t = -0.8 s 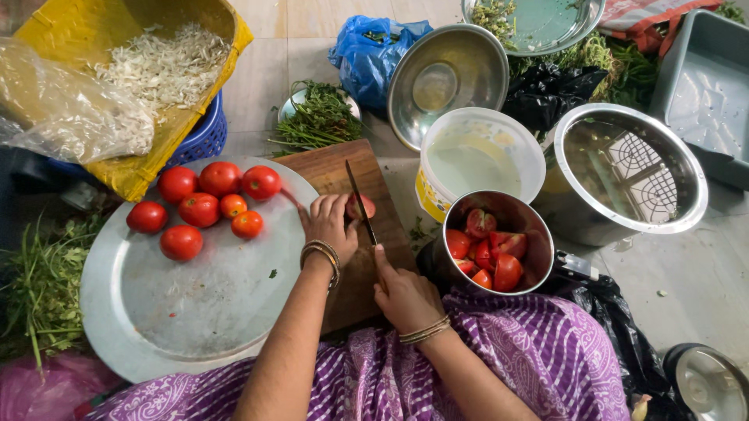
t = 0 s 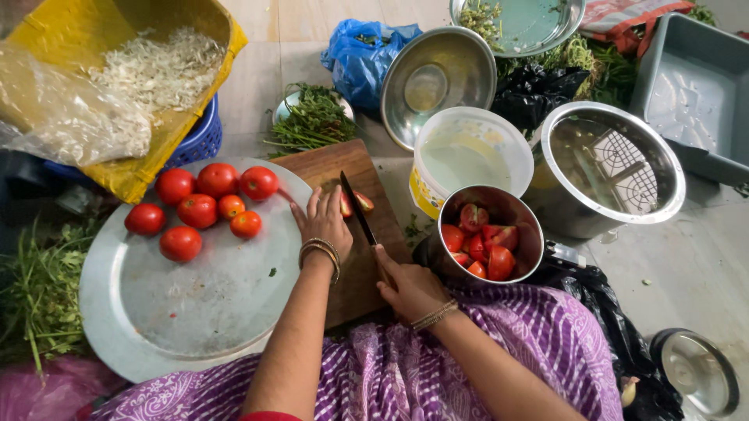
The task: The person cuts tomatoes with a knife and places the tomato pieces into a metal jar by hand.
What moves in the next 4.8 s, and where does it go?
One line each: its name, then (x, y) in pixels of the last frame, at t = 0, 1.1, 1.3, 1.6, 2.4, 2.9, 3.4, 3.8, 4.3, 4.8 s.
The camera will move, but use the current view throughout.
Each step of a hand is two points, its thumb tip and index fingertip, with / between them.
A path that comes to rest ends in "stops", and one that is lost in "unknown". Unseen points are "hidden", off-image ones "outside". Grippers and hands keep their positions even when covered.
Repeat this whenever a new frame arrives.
knife with a wooden handle: (364, 225) (394, 202) (389, 208) (396, 225) (396, 215) (381, 212) (375, 215) (371, 212) (367, 190) (365, 182)
cut tomato pieces: (355, 203) (349, 172) (510, 183) hidden hidden hidden hidden hidden hidden hidden
whole red tomato: (259, 182) (259, 182) (259, 182) (259, 182) (370, 208) (357, 204) stops
left hand: (340, 217)/(335, 184) (361, 162)/(343, 143) (523, 201)/(513, 170) (427, 176)/(417, 158) (362, 229)/(373, 191) (368, 222)/(350, 185) (364, 220)/(351, 186) (363, 218)/(353, 187) stops
right hand: (382, 285)/(380, 242) (382, 264)/(400, 222) (383, 268)/(393, 227) (388, 269)/(395, 233) (390, 266)/(405, 226) (387, 269)/(395, 229) (382, 272)/(384, 239) (379, 262)/(380, 228) (375, 241)/(376, 208) (373, 242)/(374, 206)

